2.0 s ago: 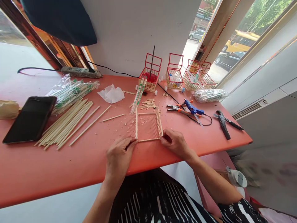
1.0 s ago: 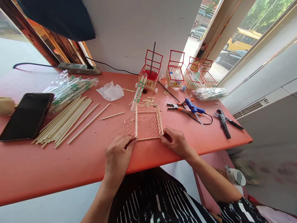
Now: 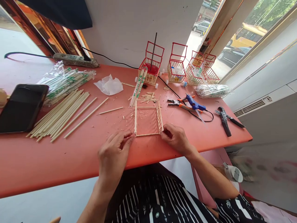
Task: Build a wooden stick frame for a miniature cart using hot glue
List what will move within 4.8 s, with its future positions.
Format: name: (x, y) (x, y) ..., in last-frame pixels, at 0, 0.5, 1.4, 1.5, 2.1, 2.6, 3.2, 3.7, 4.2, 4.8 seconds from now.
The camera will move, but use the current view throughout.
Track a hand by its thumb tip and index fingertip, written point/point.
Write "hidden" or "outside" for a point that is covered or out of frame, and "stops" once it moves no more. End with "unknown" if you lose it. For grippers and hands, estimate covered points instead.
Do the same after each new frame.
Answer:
left hand: (132, 137)/(133, 137) (152, 136)/(156, 137) (153, 133)/(155, 136) (155, 133)/(155, 135) (155, 133)/(155, 135) (153, 133)/(156, 135) (152, 133)/(155, 135) (153, 132)/(156, 135) (127, 143)/(128, 138) (134, 134)/(136, 136)

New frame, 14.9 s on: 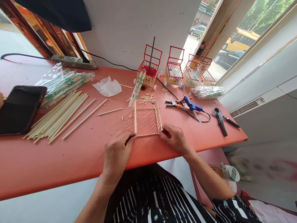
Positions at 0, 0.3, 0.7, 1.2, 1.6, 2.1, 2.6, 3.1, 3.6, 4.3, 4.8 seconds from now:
left hand: (134, 135)/(136, 136) (136, 134)/(137, 136) (140, 135)/(141, 135) (139, 135)/(139, 135) (139, 134)/(138, 134) (138, 134)/(136, 133) (138, 137)/(138, 139) stops
right hand: (162, 132)/(166, 136) (163, 129)/(167, 134) (166, 125)/(167, 129) (165, 126)/(165, 129) (167, 127)/(165, 129) (167, 128)/(166, 131) (162, 132)/(167, 136) (163, 133)/(169, 137) stops

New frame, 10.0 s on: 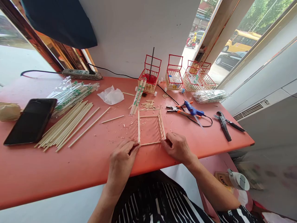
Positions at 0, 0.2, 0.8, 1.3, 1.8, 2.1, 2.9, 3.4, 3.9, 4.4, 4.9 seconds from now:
right hand: (163, 139)/(169, 145) (163, 139)/(169, 145) (164, 140)/(170, 145) (164, 140)/(168, 145) (164, 140)/(168, 144) (163, 141)/(168, 145) (164, 141)/(167, 144) (164, 142)/(167, 145) (158, 155)/(156, 146) (155, 154)/(151, 144) (169, 142)/(167, 144)

